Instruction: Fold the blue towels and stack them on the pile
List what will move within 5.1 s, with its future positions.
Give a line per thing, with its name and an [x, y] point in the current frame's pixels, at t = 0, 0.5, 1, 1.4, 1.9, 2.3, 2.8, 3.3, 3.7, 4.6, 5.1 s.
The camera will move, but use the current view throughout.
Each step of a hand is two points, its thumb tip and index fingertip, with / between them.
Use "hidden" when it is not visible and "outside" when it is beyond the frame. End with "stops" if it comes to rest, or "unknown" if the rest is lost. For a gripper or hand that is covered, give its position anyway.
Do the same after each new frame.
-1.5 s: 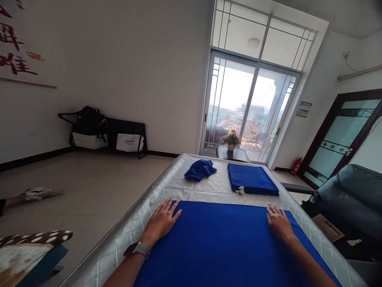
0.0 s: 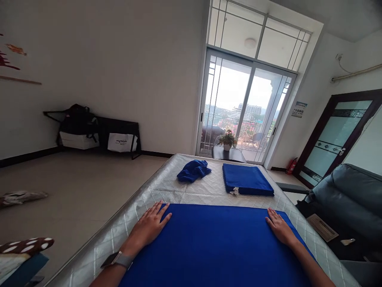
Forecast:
right hand: [266, 219]/[267, 210] [278, 220]/[281, 212] [235, 221]/[236, 209] [144, 261]/[163, 230] [223, 243]/[231, 225] [296, 262]/[293, 246] [229, 255]/[235, 233] [122, 286]/[148, 243] outside/[123, 270] [255, 255]/[260, 236] [300, 260]/[296, 248]

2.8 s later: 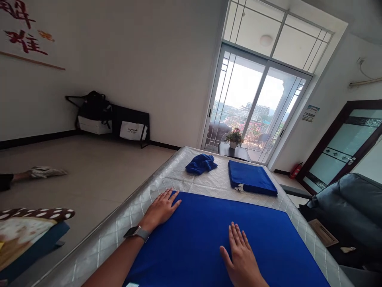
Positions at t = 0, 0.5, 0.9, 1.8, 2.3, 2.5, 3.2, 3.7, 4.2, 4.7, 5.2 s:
right hand: [232, 243]/[238, 225] [142, 255]/[162, 223] outside/[142, 242] [256, 247]/[261, 231] [298, 258]/[294, 247] [255, 236]/[253, 223] [206, 210]/[210, 198] [265, 217]/[264, 207] [279, 219]/[279, 211] [246, 213]/[242, 203] [181, 209]/[182, 197]

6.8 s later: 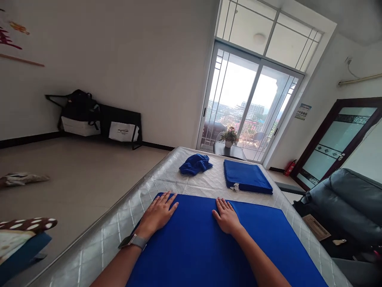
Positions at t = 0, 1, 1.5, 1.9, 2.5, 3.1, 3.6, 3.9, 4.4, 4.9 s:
right hand: [213, 210]/[216, 199] [271, 213]/[275, 206] [272, 214]/[276, 207] [234, 209]/[234, 200] [185, 212]/[188, 199] [202, 211]/[205, 199] [260, 215]/[261, 206] [273, 217]/[273, 209] [278, 218]/[277, 209] [270, 212]/[269, 203]

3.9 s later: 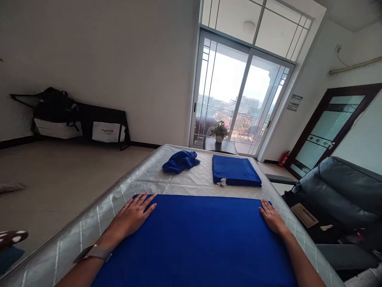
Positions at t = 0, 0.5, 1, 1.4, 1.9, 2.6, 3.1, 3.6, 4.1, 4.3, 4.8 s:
right hand: [260, 212]/[261, 204] [266, 212]/[265, 204] [256, 208]/[256, 198] [162, 217]/[168, 202] [158, 213]/[166, 199] [212, 210]/[215, 199] [259, 209]/[261, 201] [260, 209]/[263, 201] [188, 221]/[196, 205] [142, 243]/[161, 216] [198, 231]/[206, 214]

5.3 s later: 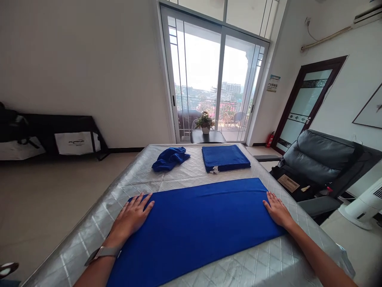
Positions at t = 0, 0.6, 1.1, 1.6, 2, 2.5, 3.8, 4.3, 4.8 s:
left hand: [147, 208]/[149, 197] [149, 207]/[149, 196] [152, 205]/[151, 194] [150, 206]/[149, 195] [149, 205]/[149, 195] [143, 204]/[143, 196] [139, 206]/[137, 196] stops
right hand: [264, 203]/[267, 193] [232, 211]/[233, 199] [155, 213]/[162, 198] [225, 192]/[225, 183] [247, 185]/[247, 178] [250, 184]/[251, 178] stops

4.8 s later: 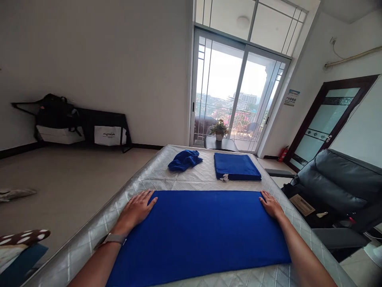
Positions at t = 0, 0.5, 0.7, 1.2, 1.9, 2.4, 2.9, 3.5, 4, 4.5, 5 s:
left hand: [155, 200]/[153, 191] [155, 200]/[153, 191] [154, 200]/[154, 191] [153, 202]/[153, 191] [151, 204]/[154, 194] [151, 196]/[151, 190] [150, 197]/[151, 190] [149, 198]/[151, 190] [147, 199]/[151, 191] stops
right hand: [260, 198]/[261, 192] [240, 192]/[240, 185] [187, 201]/[189, 189] [162, 205]/[169, 193] [246, 199]/[249, 191] [264, 199]/[266, 194] [264, 198]/[265, 192] [169, 201]/[171, 191] [146, 202]/[151, 191] [154, 206]/[162, 192] [221, 200]/[224, 190]

